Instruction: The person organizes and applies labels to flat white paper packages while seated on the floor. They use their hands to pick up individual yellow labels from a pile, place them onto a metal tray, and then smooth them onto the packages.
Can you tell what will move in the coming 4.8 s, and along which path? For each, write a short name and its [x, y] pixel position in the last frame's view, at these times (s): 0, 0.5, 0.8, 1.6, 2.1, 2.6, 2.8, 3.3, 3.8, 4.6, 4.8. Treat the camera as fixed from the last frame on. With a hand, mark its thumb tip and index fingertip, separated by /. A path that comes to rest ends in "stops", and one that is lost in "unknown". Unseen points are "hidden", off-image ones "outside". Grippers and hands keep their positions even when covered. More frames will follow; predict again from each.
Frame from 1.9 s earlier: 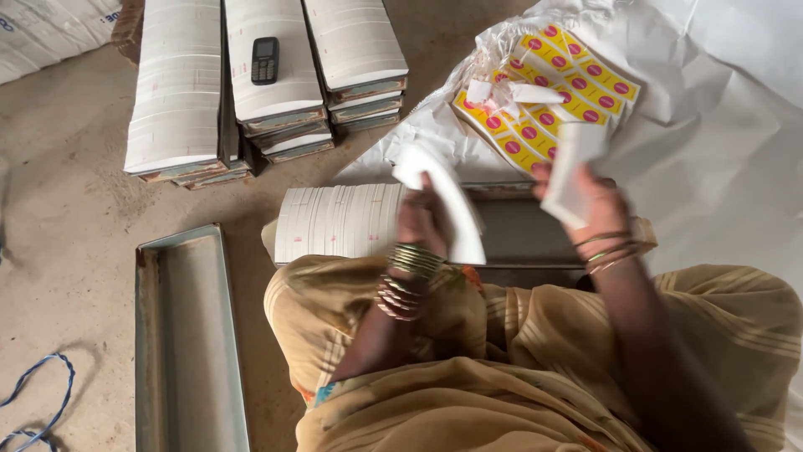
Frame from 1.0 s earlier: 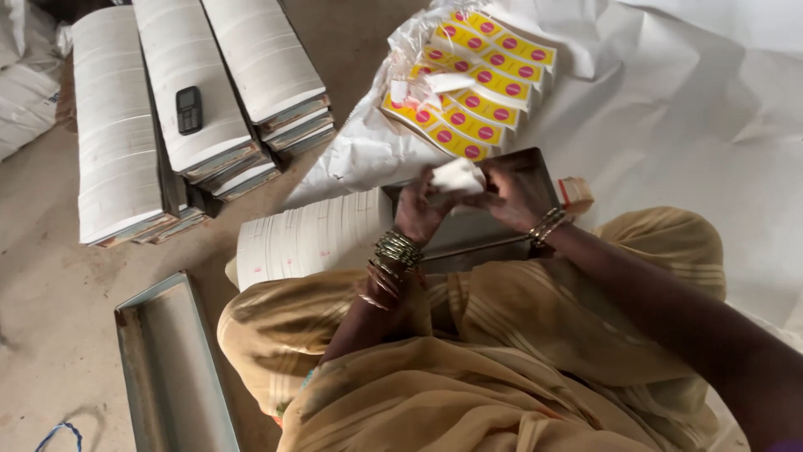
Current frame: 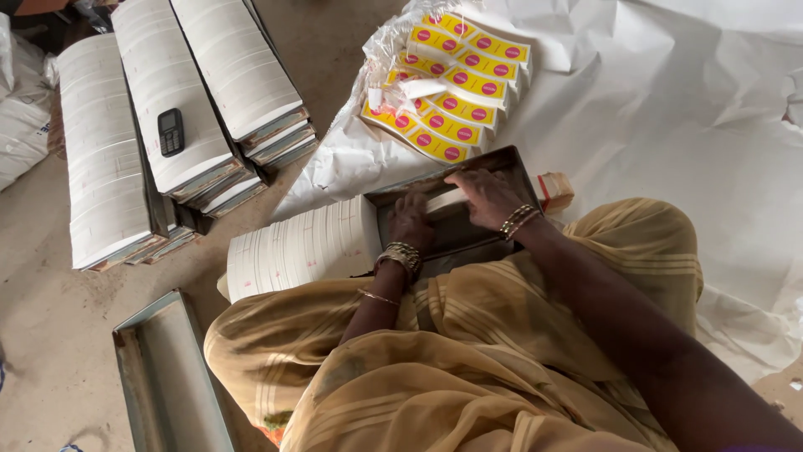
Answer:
stack of curved yellow-and-white paper labels: [445, 200] [450, 196] [446, 207] [448, 199] [454, 203] [445, 194] [426, 197] [361, 244] [359, 249] [368, 249] hidden
left hand: [428, 224]/[426, 197] [431, 215]/[419, 192] [429, 228]/[428, 198] [430, 218]/[420, 203] [447, 233]/[429, 214] [441, 235]/[433, 230] [438, 239]/[428, 235] [330, 240]/[316, 246] [333, 241]/[322, 248] [348, 240]/[337, 240] [358, 228]/[348, 227]
right hand: [469, 205]/[449, 175] [473, 199]/[466, 175] [474, 225]/[454, 186] [481, 202]/[479, 181] [466, 201]/[459, 183] [433, 204]/[451, 203] [422, 209]/[445, 205] [354, 237]/[384, 243] [358, 242]/[368, 206] [345, 221]/[347, 191] [405, 169]/[407, 146]

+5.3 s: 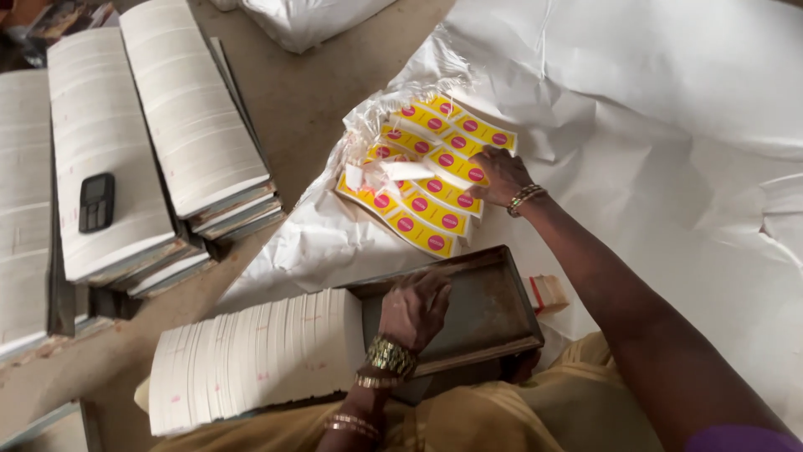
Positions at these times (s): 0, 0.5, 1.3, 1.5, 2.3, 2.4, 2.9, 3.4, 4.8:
stack of curved yellow-and-white paper labels: [460, 167] [460, 167] [454, 161] [451, 157] [459, 136] [458, 138] [425, 277] [428, 296] [366, 293]
left hand: [450, 290]/[445, 284] [438, 282]/[436, 277] [415, 165]/[422, 144] [415, 165]/[423, 146] [421, 161]/[431, 115] [421, 158]/[425, 112] [429, 295]/[415, 266] [425, 303]/[418, 289] [378, 329]/[365, 314]
right hand: [469, 191]/[475, 158] [473, 189]/[472, 164] [467, 179]/[465, 160] [458, 172]/[461, 152] [455, 130]/[464, 125] [453, 130]/[465, 117] [445, 286]/[431, 261] [429, 308]/[420, 283] [378, 282]/[365, 259]

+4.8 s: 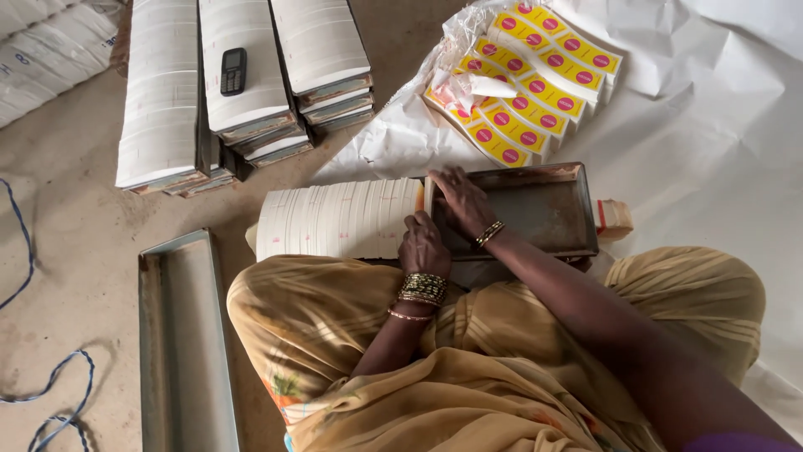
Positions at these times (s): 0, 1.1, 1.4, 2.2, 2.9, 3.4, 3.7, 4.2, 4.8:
stack of curved yellow-and-white paper labels: hidden hidden hidden hidden [591, 64] [591, 64] [591, 64] [586, 65] [578, 46]
left hand: [433, 239]/[424, 223] [412, 199]/[409, 179] [418, 197]/[413, 175] [417, 195]/[410, 174] [472, 200]/[457, 174] [554, 138]/[547, 105] [554, 138]/[542, 101] [553, 139]/[540, 106] [524, 75]/[540, 40]
right hand: [440, 196]/[432, 171] [424, 236]/[440, 208] [426, 236]/[440, 207] [424, 236]/[437, 203] [546, 117]/[556, 108] [574, 120]/[598, 75] [577, 109]/[584, 63] [575, 89]/[576, 71] [588, 61]/[581, 51]

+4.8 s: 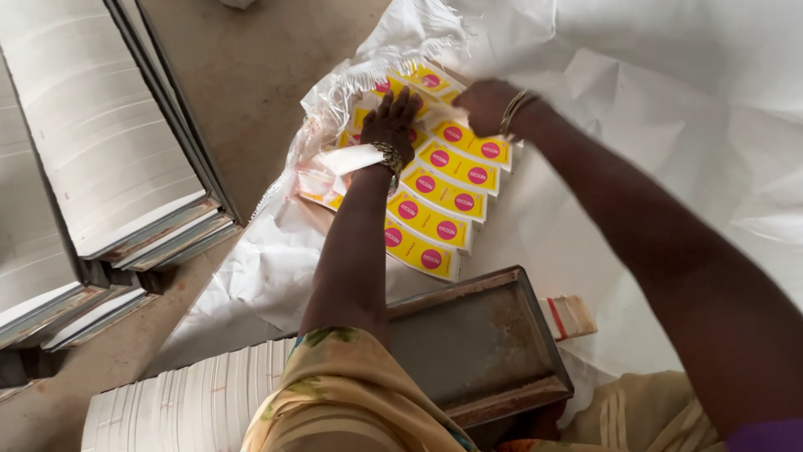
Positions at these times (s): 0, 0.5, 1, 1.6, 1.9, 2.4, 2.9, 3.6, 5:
stack of curved yellow-and-white paper labels: [462, 110] [533, 166] [467, 379] [439, 411] [431, 397] [442, 378] [433, 403] [428, 391] [394, 396]
single curved white paper label: hidden hidden hidden hidden [299, 354] [365, 371] [407, 407] [412, 381] hidden
left hand: [410, 136]/[418, 96] [408, 152]/[417, 114] [388, 349]/[376, 289] [341, 373]/[407, 410] [299, 356]/[313, 340] [362, 370]/[363, 350] [393, 441]/[398, 416] [397, 394]/[350, 346] [397, 353]/[397, 336]
right hand: [475, 120]/[464, 107] [548, 172]/[537, 164] [490, 352]/[481, 339] [468, 374]/[453, 361] [461, 369]/[451, 353] [460, 349]/[454, 334] [459, 362]/[456, 348] [456, 363]/[438, 342] [415, 361]/[400, 326]

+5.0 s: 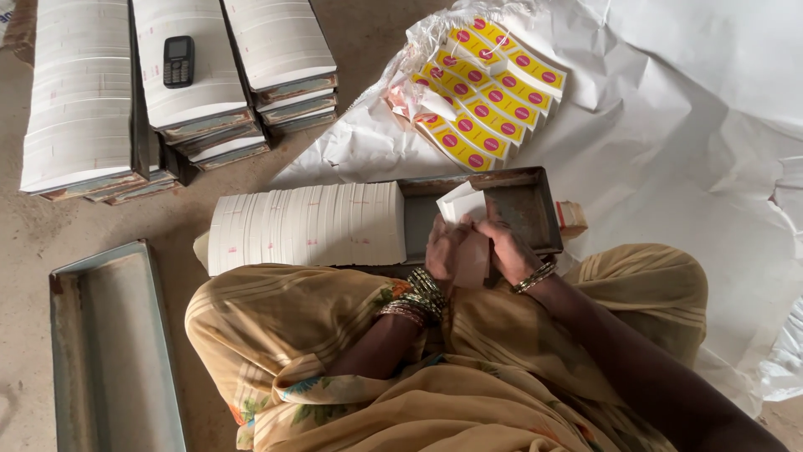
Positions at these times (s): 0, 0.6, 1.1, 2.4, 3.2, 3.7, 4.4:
stack of curved yellow-and-white paper labels: [467, 230] [474, 198] [475, 208] [472, 211] [482, 208] [487, 216] [464, 193]
left hand: [465, 217]/[462, 214] [475, 210]/[467, 184] [462, 217]/[454, 202] [448, 226]/[451, 210] [457, 217]/[453, 207] [466, 229]/[464, 219] [469, 239]/[458, 230]
right hand: [481, 221]/[471, 201] [480, 218]/[479, 199] [496, 223]/[494, 200] [496, 229]/[490, 206] [505, 215]/[506, 201] [495, 215]/[499, 198] [464, 205]/[473, 220]

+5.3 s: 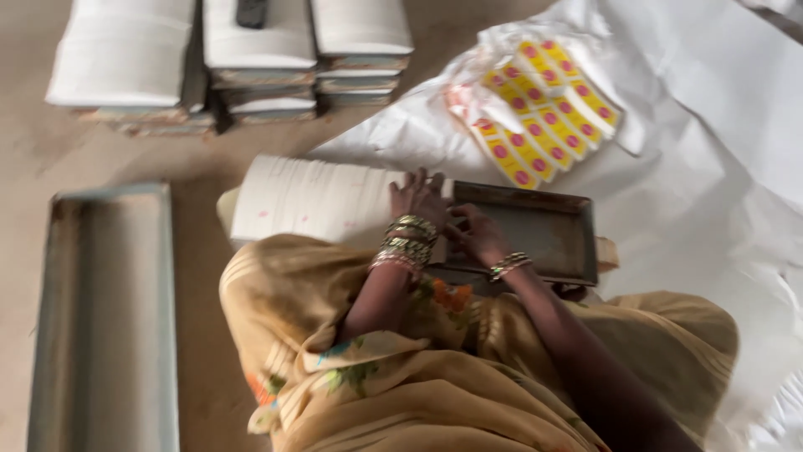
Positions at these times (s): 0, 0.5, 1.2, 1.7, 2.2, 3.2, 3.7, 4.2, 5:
stack of curved yellow-and-white paper labels: hidden [603, 103] [603, 103] [603, 103] [603, 103] [610, 114] [602, 104] [610, 86] [601, 92]
left hand: [450, 201]/[438, 178] [451, 209]/[445, 177] [495, 192]/[498, 183] [566, 156]/[567, 150] [551, 170]/[551, 153] [551, 131]/[555, 97] [567, 106]/[579, 87] [564, 93]/[569, 79] [568, 99]/[576, 89]
right hand: [445, 228]/[453, 213] [437, 226]/[448, 214] [577, 125]/[598, 109] [565, 130]/[592, 108] [567, 136]/[589, 113] [575, 108]/[586, 108] [580, 132]/[584, 133] [588, 107]/[608, 111] [584, 104]/[592, 112]

